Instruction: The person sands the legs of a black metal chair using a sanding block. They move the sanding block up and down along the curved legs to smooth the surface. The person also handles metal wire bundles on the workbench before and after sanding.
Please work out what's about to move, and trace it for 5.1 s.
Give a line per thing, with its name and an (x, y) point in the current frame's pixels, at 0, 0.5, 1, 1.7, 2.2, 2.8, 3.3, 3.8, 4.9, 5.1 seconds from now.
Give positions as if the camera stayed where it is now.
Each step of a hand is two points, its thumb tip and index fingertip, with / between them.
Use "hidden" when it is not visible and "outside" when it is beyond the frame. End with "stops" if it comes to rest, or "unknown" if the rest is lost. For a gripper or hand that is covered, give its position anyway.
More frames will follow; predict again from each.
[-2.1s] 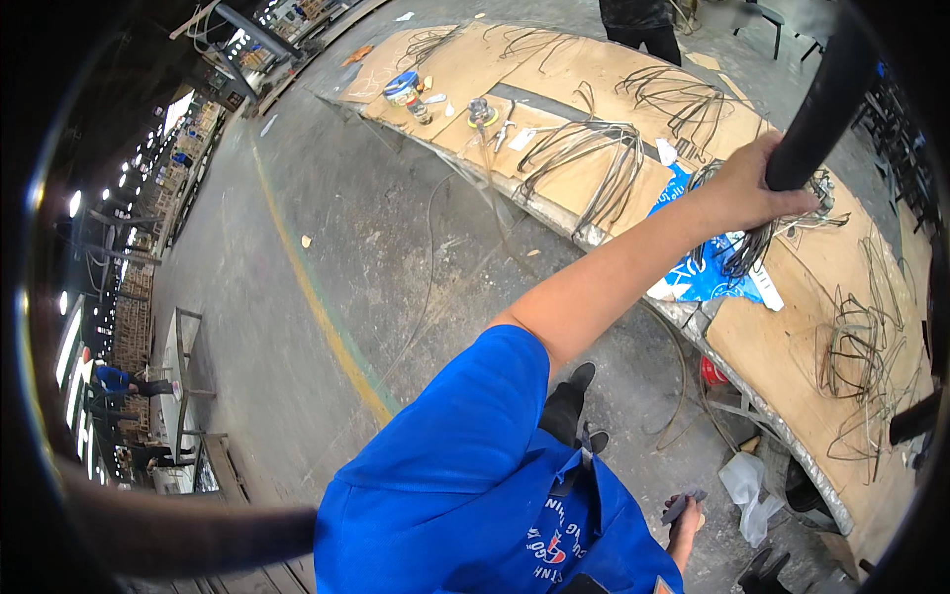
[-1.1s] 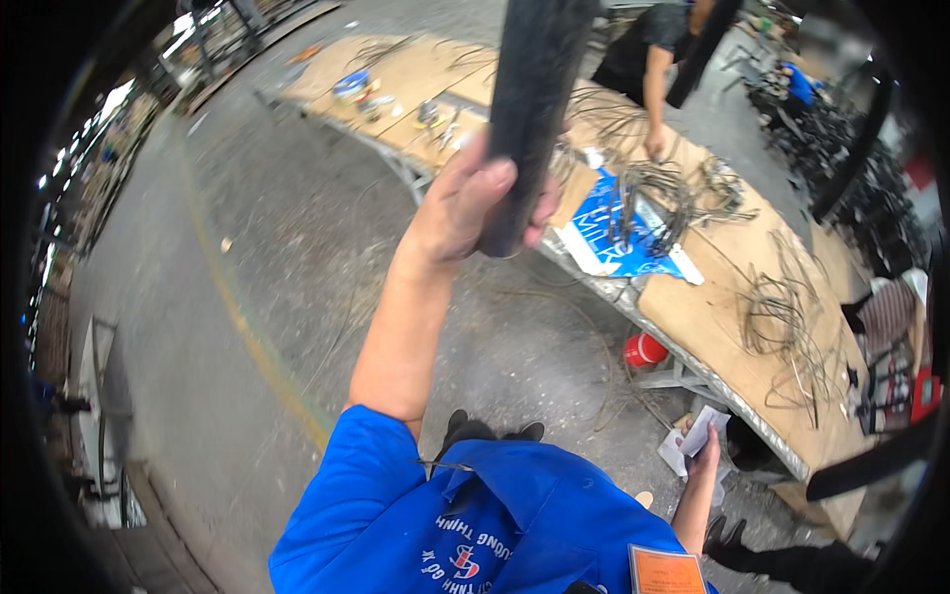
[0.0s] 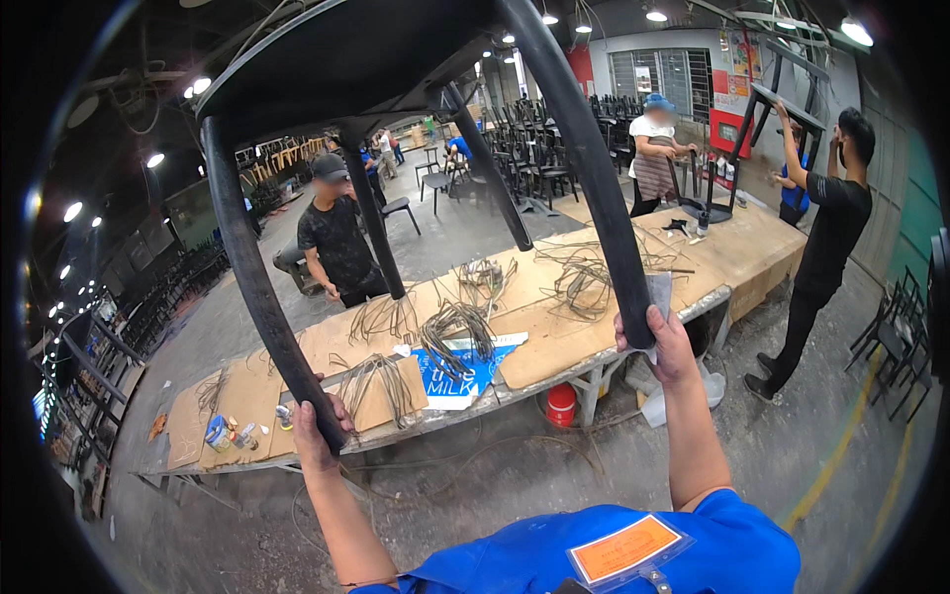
black chair: (364, 74) (350, 99) (301, 252) (254, 364) (400, 339) (371, 311) (302, 262) (288, 350) (223, 423) (230, 431)
gray sandpaper sheet: (656, 304) (583, 368) (536, 383) (486, 317) (445, 348) (415, 349) (384, 373) (359, 406) (294, 436) (287, 437)
small metal scraper blade: hidden hidden hidden hidden (464, 591) (469, 538) (474, 486) (493, 342) (424, 225) hidden
left hand: (301, 404)/(319, 378) (317, 408)/(356, 389) (345, 418)/(355, 351) (364, 545)/(382, 470) (441, 377)/(425, 351) (420, 374)/(400, 358) (389, 393)/(375, 380) (353, 441)/(337, 422) (268, 491)/(258, 468) (271, 491)/(261, 461)
right hand: (651, 305)/(627, 309) (565, 401)/(546, 351) (531, 400)/(519, 366) (499, 315)/(496, 309) (429, 351)/(425, 328) outside/(461, 588) (479, 470)/(468, 465) (517, 353)/(503, 347) (444, 233)/(431, 237) (442, 230)/(428, 235)

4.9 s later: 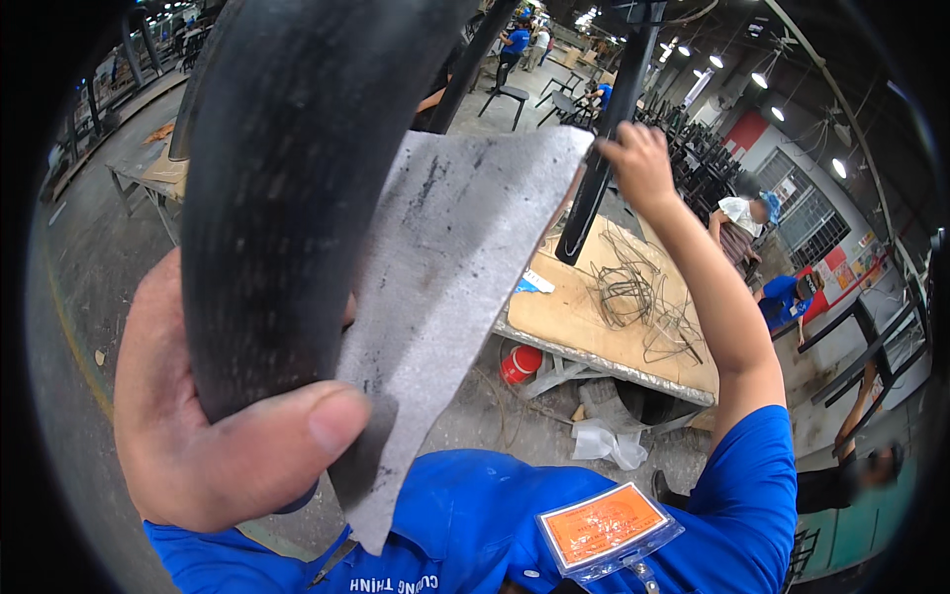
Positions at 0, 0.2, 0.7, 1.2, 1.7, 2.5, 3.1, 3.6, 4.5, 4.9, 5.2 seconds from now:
black chair: (304, 148) (307, 173) (306, 172) (290, 169) (215, 162) (188, 141) (204, 116) (151, 128) (164, 105) (192, 98) (215, 81)
gray sandpaper sheet: (445, 275) (446, 273) (428, 272) (439, 257) (378, 260) (308, 234) (307, 204) (224, 201) (248, 163) (286, 144) (308, 129)
small metal scraper blade: (606, 141) hidden hidden hidden hidden (527, 237) hidden hidden (503, 173) hidden hidden
left hand: (350, 386)/(286, 268) (365, 392)/(305, 261) (387, 389)/(343, 243) (334, 322)/(295, 219) (259, 271)/(270, 165) (206, 169)/(242, 149) (241, 196)/(297, 159) (156, 196)/(221, 169) (182, 90)/(214, 124) (225, 133)/(241, 140) (242, 140)/(241, 130)
right hand: (615, 164)/(600, 155) (617, 160)/(600, 151) (611, 151)/(596, 144) (600, 157)/(583, 149) (572, 185)/(557, 178) (547, 231)/(530, 225) (548, 164)/(535, 159) (535, 153)/(519, 143) (521, 171)/(502, 163) (509, 146)/(495, 143) (508, 126)/(497, 123)

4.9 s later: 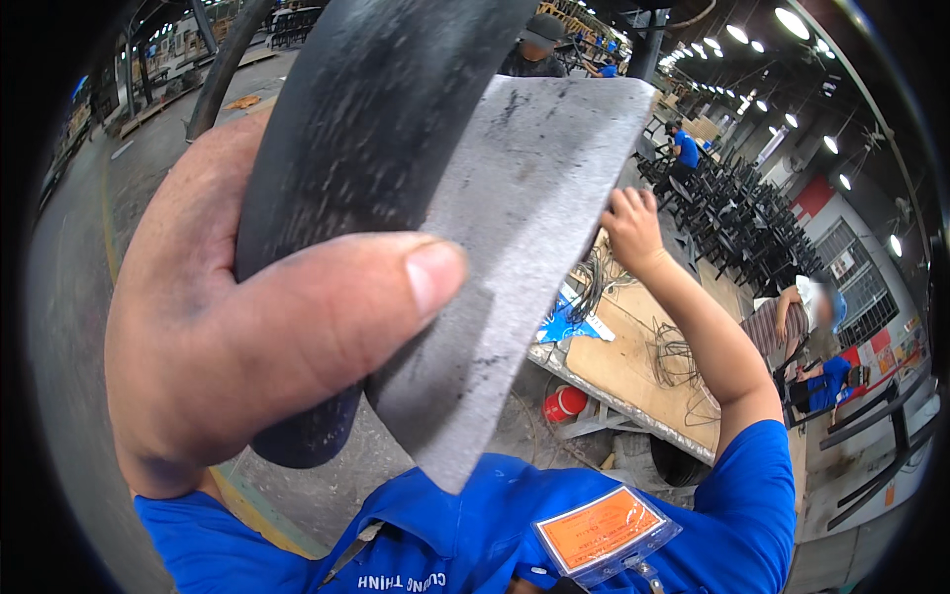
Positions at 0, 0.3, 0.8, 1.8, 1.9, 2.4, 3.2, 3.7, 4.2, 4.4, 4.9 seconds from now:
black chair: (371, 119) (408, 106) (450, 95) (343, 71) (325, 70) (217, 68) (555, 41) (579, 78) (561, 66) (542, 63) (520, 40)
gray sandpaper sheet: (512, 238) (541, 228) (554, 207) (464, 164) (448, 160) (240, 193) (546, 143) (551, 171) (535, 171) (519, 166) (500, 158)
small metal scraper blade: hidden hidden hidden hidden hidden (569, 238) (555, 215) (550, 122) (530, 82) (505, 99) (493, 78)
left hand: (486, 236)/(411, 184) (496, 245)/(413, 171) (548, 230)/(478, 169) (443, 111)/(394, 129) (420, 98)/(367, 132) (199, 189)/(237, 161) (527, 138)/(535, 151) (549, 175)/(548, 172) (525, 178)/(522, 173) (511, 174)/(508, 171) (493, 168)/(487, 168)
right hand: (612, 202)/(599, 195) (614, 181)/(603, 175) (608, 152)/(594, 147) (593, 135)/(580, 128) (591, 149)/(577, 143) (586, 251)/(574, 239) (570, 231)/(567, 210) (554, 134)/(551, 128) (539, 95)/(532, 90) (518, 100)/(515, 98) (500, 89)/(500, 89)

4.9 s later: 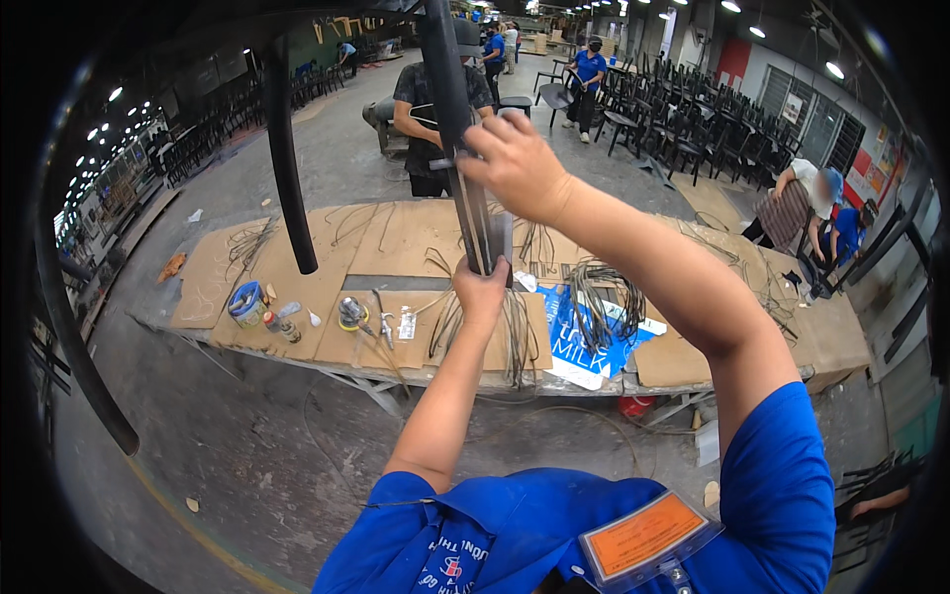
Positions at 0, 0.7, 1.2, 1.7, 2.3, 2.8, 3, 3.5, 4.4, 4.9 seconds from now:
black chair: (445, 74) (444, 81) (436, 89) (429, 94) (411, 72) (402, 71) (419, 93) (417, 82) (402, 165) (353, 221)
gray sandpaper sheet: (500, 241) (505, 262) (501, 254) (492, 250) (482, 246) (478, 249) (482, 250) (488, 242) (447, 243) (387, 238)
small metal scraper blade: (460, 160) (466, 202) (453, 190) (465, 264) (419, 131) (404, 129) (430, 186) (414, 117) (470, 256) (483, 563)
left hand: (501, 259)/(492, 259) (504, 259)/(494, 259) (500, 261)/(491, 262) (493, 260)/(482, 260) (487, 264)/(477, 262) (479, 267)/(472, 266) (483, 266)/(476, 265) (482, 260)/(473, 260) (445, 254)/(438, 250) (387, 256)/(380, 253)
right hand: (481, 174)/(479, 172) (481, 203)/(482, 201) (477, 219)/(478, 215) (474, 253)/(468, 246) (452, 153)/(432, 147) (429, 156)/(420, 153) (439, 183)/(429, 181) (435, 134)/(425, 132) (464, 278)/(460, 265) (513, 553)/(500, 544)

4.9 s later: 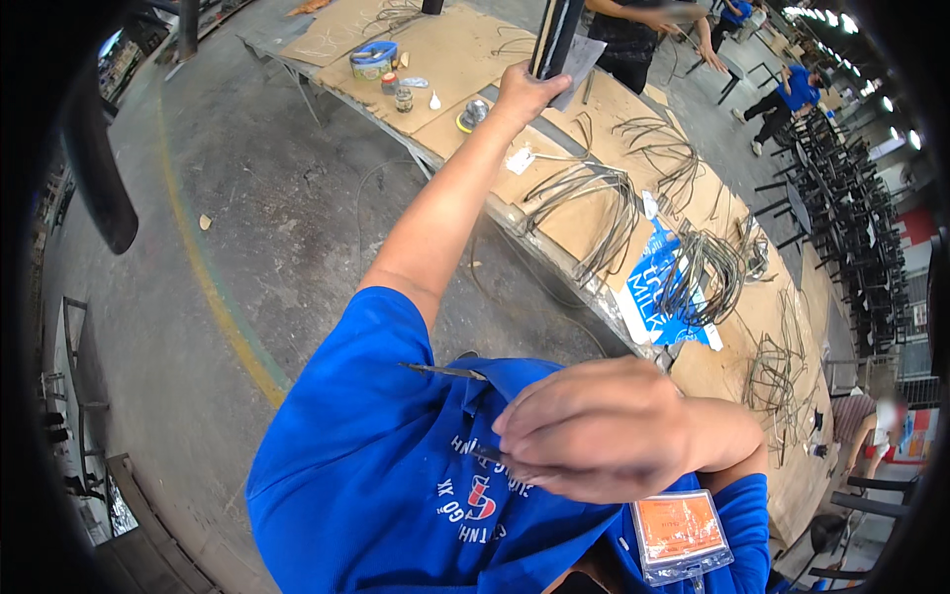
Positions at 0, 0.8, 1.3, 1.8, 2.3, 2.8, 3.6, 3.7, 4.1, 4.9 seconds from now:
black chair: (557, 30) outside hidden hidden hidden hidden hidden hidden hidden hidden
gray sandpaper sheet: (579, 67) (572, 91) (545, 84) (453, 20) (439, 36) (427, 35) outside outside outside (423, 28)
small metal scraper blade: (493, 456) hidden hidden hidden (348, 163) stops
left hand: (569, 81)/(561, 75) (560, 105)/(549, 94) (525, 111)/(510, 81) (457, 45)/(443, 2) (453, 47)/(426, 4) (446, 39)/outside outside (431, 8)/outside outside (440, 26)/(412, 7)
right hand: (540, 469)/(536, 449) (664, 336)/(663, 300) unknown

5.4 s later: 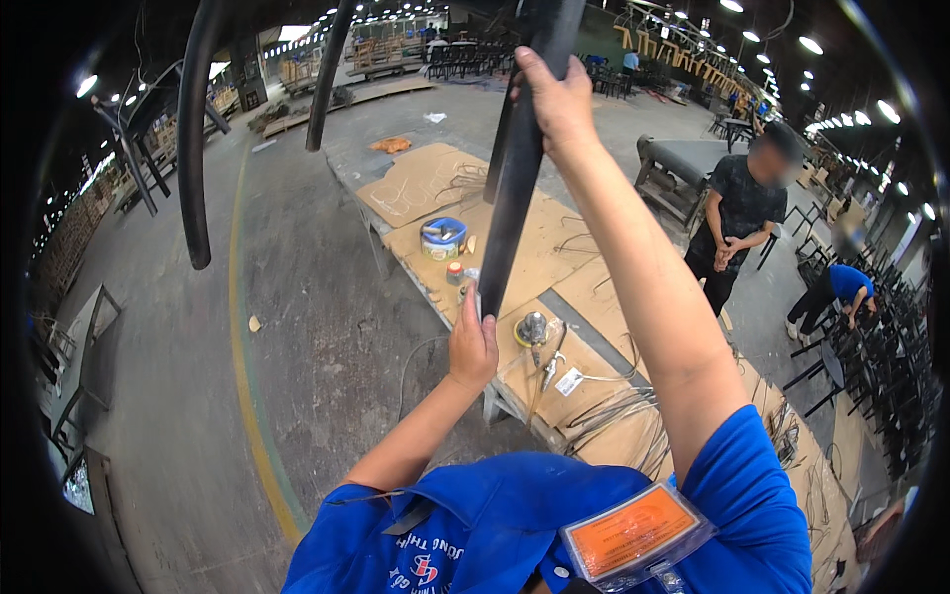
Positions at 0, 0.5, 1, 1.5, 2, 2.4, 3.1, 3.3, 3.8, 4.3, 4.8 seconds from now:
black chair: (546, 37) (537, 38) (561, 113) (596, 83) (542, 104) (526, 109) (502, 93) (509, 77) outside outside outside
gray sandpaper sheet: (477, 301) (479, 292) (515, 304) (246, 335) (226, 313) (236, 331) (230, 387) (232, 386) (221, 331) (237, 261) (247, 192)
left hand: (495, 303)/(468, 268) (498, 293)/(468, 258) (523, 326)/(503, 291) (221, 324)/(237, 309) (188, 287)/(225, 263) (196, 308)/(242, 310) (181, 361)/(245, 387) (193, 369)/(244, 383) (181, 301)/(221, 325) (215, 242)/(235, 241) (237, 194)/(243, 182)
right hand: (515, 51)/(529, 60) (506, 45)/(524, 54) (547, 38)/(555, 48) (567, 104)/(583, 99) (559, 222)/(576, 194) (560, 248)/(580, 203) (531, 243)/(528, 207) (517, 234)/(521, 209) (496, 139)/(503, 124) (491, 43)/(502, 4) (478, 56)/(494, 17)

